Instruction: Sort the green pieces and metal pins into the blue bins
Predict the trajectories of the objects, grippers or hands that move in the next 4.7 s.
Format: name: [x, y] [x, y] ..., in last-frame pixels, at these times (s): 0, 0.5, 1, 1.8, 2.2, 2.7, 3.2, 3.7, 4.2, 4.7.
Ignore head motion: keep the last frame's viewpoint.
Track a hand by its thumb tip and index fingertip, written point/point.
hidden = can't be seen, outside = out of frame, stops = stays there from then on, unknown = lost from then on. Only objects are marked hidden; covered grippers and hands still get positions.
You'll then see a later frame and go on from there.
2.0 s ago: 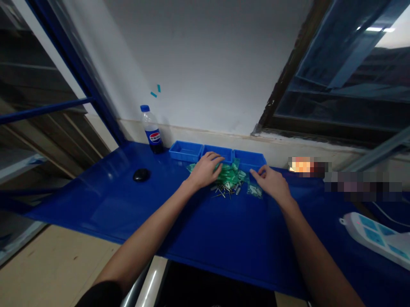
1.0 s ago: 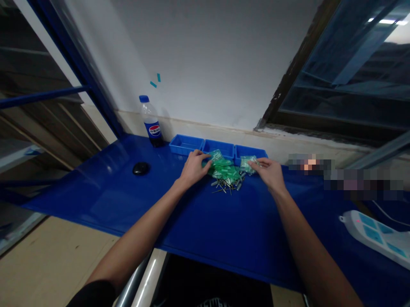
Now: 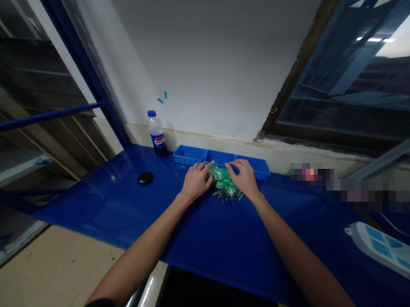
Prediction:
small green plastic bag: hidden hidden hidden [209, 177] [209, 176] [211, 177] [212, 172] [217, 167] [204, 152] [198, 160]
left hand: [213, 175]/[214, 166] [217, 178]/[218, 170] [213, 175]/[215, 175] [212, 175]/[214, 175] [213, 180]/[215, 170] [214, 183]/[216, 169] [211, 167]/[210, 161] [218, 170]/[214, 170] [204, 155]/[206, 158] [200, 200]/[203, 190]
right hand: [227, 166]/[226, 166] [240, 176]/[236, 174] [242, 176]/[241, 184] [240, 178]/[241, 187] [240, 177]/[241, 187] [240, 177]/[241, 187] [240, 176]/[239, 182] [220, 165]/[221, 160] [231, 164]/[230, 163] [230, 168]/[227, 167]

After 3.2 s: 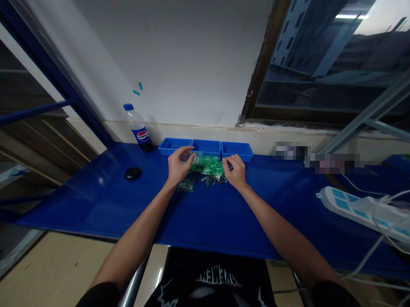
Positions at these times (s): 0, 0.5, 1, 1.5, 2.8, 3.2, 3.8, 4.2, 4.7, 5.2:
small green plastic bag: [196, 159] [201, 154] [187, 142] [182, 149] hidden hidden hidden hidden hidden hidden
small green plastic bag: [186, 185] [186, 185] [186, 185] [187, 185] [186, 144] [176, 148] [176, 148] [176, 148] hidden hidden
small green plastic bag: hidden hidden hidden hidden hidden hidden [215, 158] [209, 154] [175, 147] [175, 147]
left hand: [196, 155]/[194, 149] [201, 157]/[199, 158] [188, 144]/[191, 147] [188, 187]/[191, 178] [190, 144]/[193, 147] [199, 152]/[200, 152] [203, 156]/[203, 154] [208, 159]/[206, 165] [184, 144]/[187, 146] [196, 150]/[198, 150]
right hand: [224, 160]/[223, 166] [203, 152]/[205, 147] [215, 150]/[214, 149] [213, 154]/[211, 154] [213, 157]/[211, 155] [215, 163]/[210, 161] [222, 154]/[214, 154] [213, 153]/[211, 143] [212, 163]/[207, 158] [215, 158]/[209, 157]

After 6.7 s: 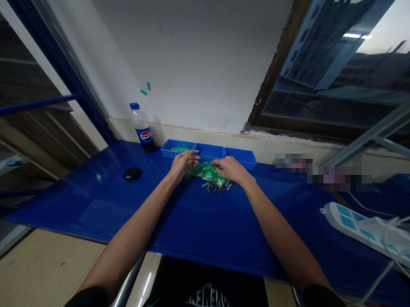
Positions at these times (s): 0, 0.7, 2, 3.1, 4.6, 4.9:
small green plastic bag: [216, 170] [213, 162] [180, 149] hidden hidden hidden
small green plastic bag: hidden hidden [215, 171] [196, 150] [182, 149] hidden
left hand: [194, 152]/[198, 152] [210, 164]/[207, 167] [199, 153]/[201, 156] [194, 150]/[191, 158] [209, 163]/[203, 171] [203, 157]/[198, 166]
right hand: [218, 168]/[210, 166] [215, 156]/[216, 155] [219, 169]/[215, 170] [215, 168]/[213, 163] [214, 161]/[213, 151] [214, 160]/[213, 155]

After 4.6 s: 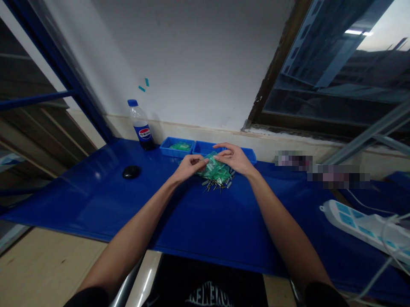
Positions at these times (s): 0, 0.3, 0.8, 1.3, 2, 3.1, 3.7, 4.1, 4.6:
small green plastic bag: [213, 161] [207, 161] [210, 161] [179, 147] hidden hidden hidden hidden hidden
small green plastic bag: hidden hidden hidden [222, 175] [222, 175] [199, 152] [181, 145] hidden hidden
left hand: [210, 161]/[203, 169] [204, 155]/[198, 165] [208, 158]/[202, 168] [189, 147]/[192, 149] [199, 153]/[201, 156] [195, 149]/[191, 158] [196, 152]/[198, 154] [202, 158]/[203, 159] [202, 159]/[204, 160]
right hand: [214, 159]/[213, 149] [214, 158]/[213, 153] [216, 160]/[214, 158] [220, 169]/[217, 164] [227, 167]/[221, 159] [214, 173]/[215, 166] [210, 177]/[214, 173] [208, 173]/[214, 175] [208, 183]/[211, 174]

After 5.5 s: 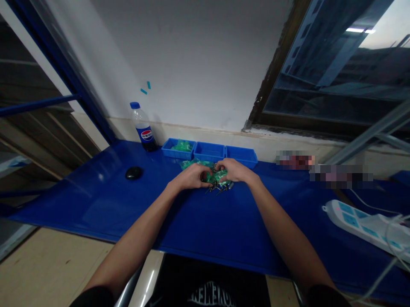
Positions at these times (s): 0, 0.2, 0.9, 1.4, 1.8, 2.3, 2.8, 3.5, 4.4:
small green plastic bag: [220, 176] [220, 170] [202, 153] [183, 146] hidden hidden hidden hidden hidden
small green plastic bag: hidden hidden [207, 177] [205, 176] [213, 171] [215, 167] [209, 166] [179, 146] hidden
left hand: [213, 187]/[212, 180] [214, 184]/[214, 178] [204, 155]/[201, 163] [196, 151]/[198, 155] [203, 155]/[204, 159] [213, 168]/[206, 174] [208, 159]/[199, 170] [194, 152]/[195, 152] [194, 149]/[188, 145]
right hand: [221, 182]/[216, 172] [221, 176]/[217, 169] [216, 165]/[219, 165] [209, 181]/[215, 174] [218, 168]/[217, 164] [217, 159]/[219, 154] [214, 164]/[214, 159] [215, 162]/[216, 159] [213, 166]/[212, 162]

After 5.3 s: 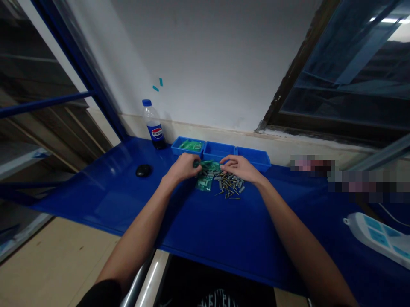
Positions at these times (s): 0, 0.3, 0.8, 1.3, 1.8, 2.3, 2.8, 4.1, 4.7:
small green plastic bag: [205, 166] [210, 159] [209, 161] [185, 147] [190, 146] hidden hidden hidden hidden
small green plastic bag: hidden hidden hidden [194, 165] [195, 160] [207, 159] [193, 146] [191, 146] hidden
small green plastic bag: hidden hidden hidden hidden hidden hidden hidden [213, 161] [197, 144]
left hand: [200, 167]/[201, 165] [209, 159]/[208, 159] [204, 156]/[204, 160] [194, 169]/[194, 161] [195, 159]/[196, 153] [203, 158]/[201, 153] [190, 158]/[191, 157] [210, 159]/[209, 161] [191, 159]/[193, 159]
right hand: [220, 168]/[220, 165] [215, 165]/[215, 160] [211, 160]/[214, 159] [192, 147]/[182, 145] [211, 155]/[207, 151] [208, 160]/[212, 161] [202, 147]/[200, 146] [212, 161]/[213, 161] [202, 143]/[199, 141]

